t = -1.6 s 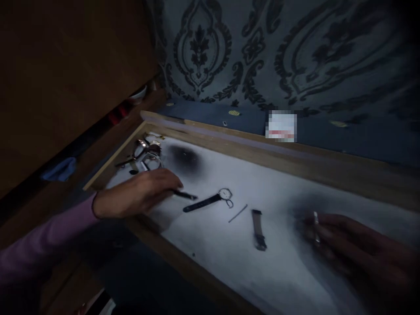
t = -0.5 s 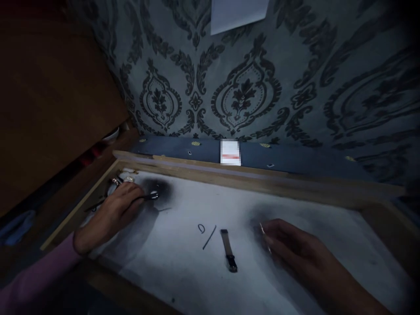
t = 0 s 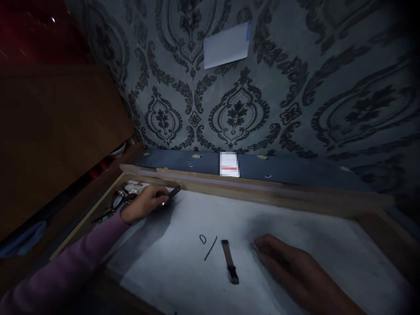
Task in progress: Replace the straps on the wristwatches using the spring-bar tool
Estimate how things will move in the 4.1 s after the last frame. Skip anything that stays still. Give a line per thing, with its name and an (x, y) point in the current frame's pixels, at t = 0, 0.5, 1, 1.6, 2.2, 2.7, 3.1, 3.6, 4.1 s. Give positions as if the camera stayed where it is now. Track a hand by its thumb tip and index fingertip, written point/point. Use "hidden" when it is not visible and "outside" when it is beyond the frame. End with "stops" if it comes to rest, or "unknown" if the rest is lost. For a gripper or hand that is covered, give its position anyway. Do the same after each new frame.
black snap-off knife blade: (172, 193) (197, 227) (208, 230) (259, 232) (277, 249) (275, 253) (273, 252) (269, 254) (344, 246)
silver spring-bar tool: (255, 246) (240, 257) (244, 267) (250, 280) (250, 280) (254, 267) (239, 254) (226, 249) (187, 245)
left hand: (170, 197)/(166, 202) (203, 231)/(193, 228) (206, 237)/(203, 238) (140, 208)/(145, 204) (255, 281)/(252, 291) (269, 281)/(267, 287) (275, 277)/(265, 268) (258, 273)/(244, 266) (206, 257)/(196, 254)
right hand: (257, 250)/(255, 258) (250, 257)/(247, 263) (206, 248)/(215, 253) (270, 250)/(274, 254) (300, 264)/(299, 272) (303, 272)/(296, 275) (301, 269)/(294, 273) (297, 272)/(294, 280) (374, 268)/(361, 271)

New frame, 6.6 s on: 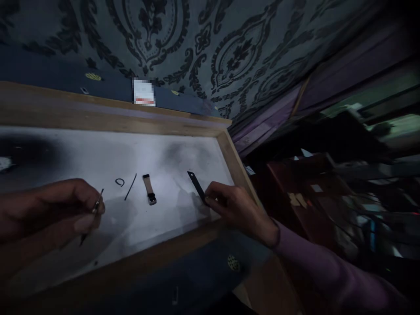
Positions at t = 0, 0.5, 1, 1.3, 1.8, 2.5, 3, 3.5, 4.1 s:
black snap-off knife blade: (198, 187) (165, 242) (141, 250) (134, 222) (152, 162) (148, 162) stops
silver spring-bar tool: hidden (44, 167) (42, 162) (46, 160) (37, 154) (35, 154) (53, 165) (63, 167) (76, 186)
tan strap half with buckle: (150, 189) (150, 189) (150, 189) (150, 189) (150, 189) (145, 176) (114, 157) (87, 160) (87, 160)
right hand: (207, 199)/(207, 204) (189, 226)/(195, 242) (166, 227)/(172, 243) (158, 216)/(158, 229) (164, 167)/(165, 172) (154, 184)/(147, 183) (125, 166)/(126, 168) (94, 183)/(94, 191) (72, 200)/(76, 208)

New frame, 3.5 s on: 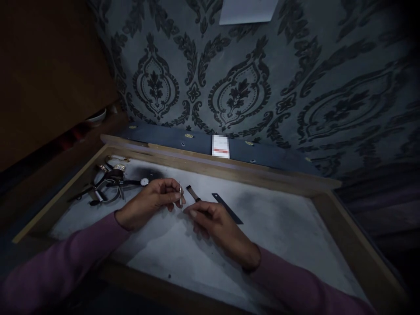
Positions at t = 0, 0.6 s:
silver spring-bar tool: (180, 195) (183, 209)
right hand: (189, 210)/(184, 215) (184, 218)/(179, 223)

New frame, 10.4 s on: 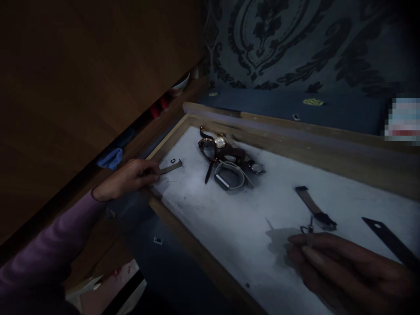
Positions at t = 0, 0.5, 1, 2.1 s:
left hand: (159, 178)/(157, 181) (183, 222)/(187, 222) (232, 289)/(233, 272) (228, 211)/(225, 206)

